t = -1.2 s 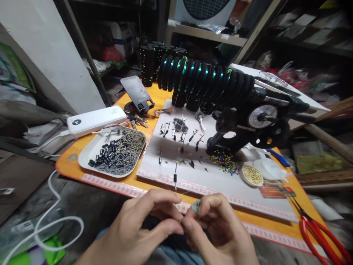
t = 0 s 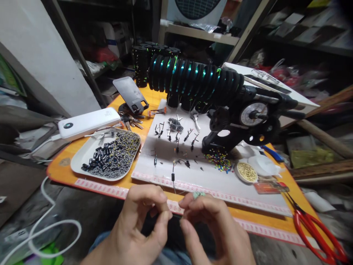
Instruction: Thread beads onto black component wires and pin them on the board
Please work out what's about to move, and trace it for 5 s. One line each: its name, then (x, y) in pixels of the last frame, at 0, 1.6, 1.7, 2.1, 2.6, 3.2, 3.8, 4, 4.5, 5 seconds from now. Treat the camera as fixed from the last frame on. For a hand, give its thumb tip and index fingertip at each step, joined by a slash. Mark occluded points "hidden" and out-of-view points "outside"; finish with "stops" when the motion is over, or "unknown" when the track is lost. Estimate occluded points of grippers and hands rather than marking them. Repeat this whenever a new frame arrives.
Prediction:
black cylindrical component on a thin line: (173, 177) (158, 178) (158, 178) (160, 177) (161, 177) (163, 176) (159, 176) hidden hidden hidden
tiny metal swivel with yellow bead: hidden hidden hidden (177, 191) (177, 198) (173, 189) (175, 193) (171, 191) (165, 190) (167, 189)
left hand: (161, 215)/(161, 204) (164, 199)/(167, 211) (163, 196)/(168, 206) (164, 189)/(175, 194) (169, 194)/(178, 202) (169, 189)/(167, 202) (166, 197)/(175, 201) (162, 192)/(164, 200) (164, 191)/(161, 193) (165, 193)/(162, 193)

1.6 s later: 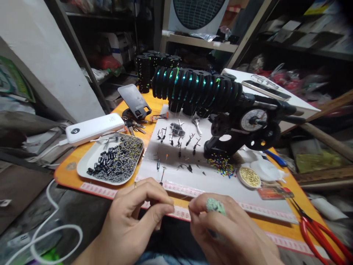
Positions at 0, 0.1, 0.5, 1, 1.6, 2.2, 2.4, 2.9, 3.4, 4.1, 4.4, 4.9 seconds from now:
tiny metal swivel with yellow bead: hidden hidden (180, 196) (181, 203) (177, 194) (179, 198) (175, 195) (169, 194) (170, 194) (171, 195) (171, 194) (173, 198)
left hand: (168, 203)/(171, 216) (167, 201)/(172, 211) (167, 194)/(178, 198) (172, 198)/(181, 207) (172, 193)/(171, 207) (169, 201)/(178, 206) (165, 196)/(168, 205) (167, 196)/(165, 197) (168, 197)/(165, 198) (171, 204)/(166, 201) (174, 203)/(168, 201) (169, 200)/(168, 202)

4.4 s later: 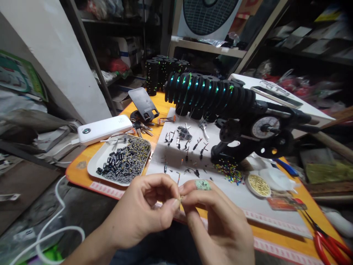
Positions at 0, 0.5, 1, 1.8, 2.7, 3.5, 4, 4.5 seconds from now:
black cylindrical component on a thin line: hidden hidden hidden (170, 184) (177, 187) (178, 188) (183, 180) (185, 180)
tiny metal swivel with yellow bead: (182, 199) (184, 203) (185, 209) (186, 211) (187, 214) (186, 213) (192, 207) (195, 204)
left hand: (184, 208)/(179, 206) (178, 204)/(178, 207) (180, 209)/(182, 213) (176, 209)/(186, 213) (184, 210)/(184, 218) (183, 210)/(183, 215) (182, 201)/(183, 196) (199, 206)/(196, 192)
right hand: (189, 205)/(183, 208) (195, 207)/(191, 211) (190, 209)/(188, 213) (194, 210)/(191, 218) (191, 210)/(185, 215) (195, 214)/(186, 212) (198, 206)/(197, 216) (199, 203)/(198, 208)

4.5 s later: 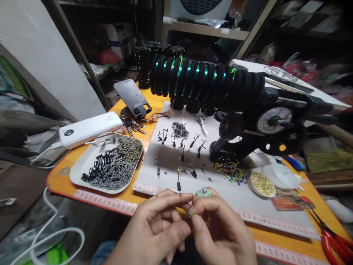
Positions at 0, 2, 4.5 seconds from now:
black cylindrical component on a thin line: (179, 186) (191, 184) (201, 197)
left hand: (193, 222)/(192, 199) (179, 189)/(184, 197) (180, 232)/(195, 239)
right hand: (194, 212)/(193, 222) (208, 205)/(207, 210) (228, 243)/(220, 250)

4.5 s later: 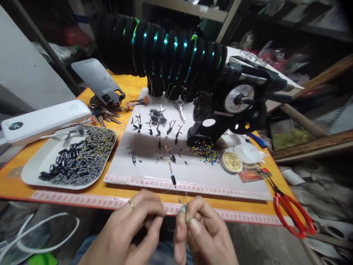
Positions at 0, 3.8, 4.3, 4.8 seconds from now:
black cylindrical component on a thin line: (173, 180) (151, 189) (138, 196) (147, 183)
left hand: (153, 215)/(166, 219) (159, 231)/(168, 237) (141, 213)/(152, 224) unknown
right hand: (190, 217)/(187, 224) (243, 186)/(236, 174) (131, 184)/(129, 190) (140, 170)/(140, 178)

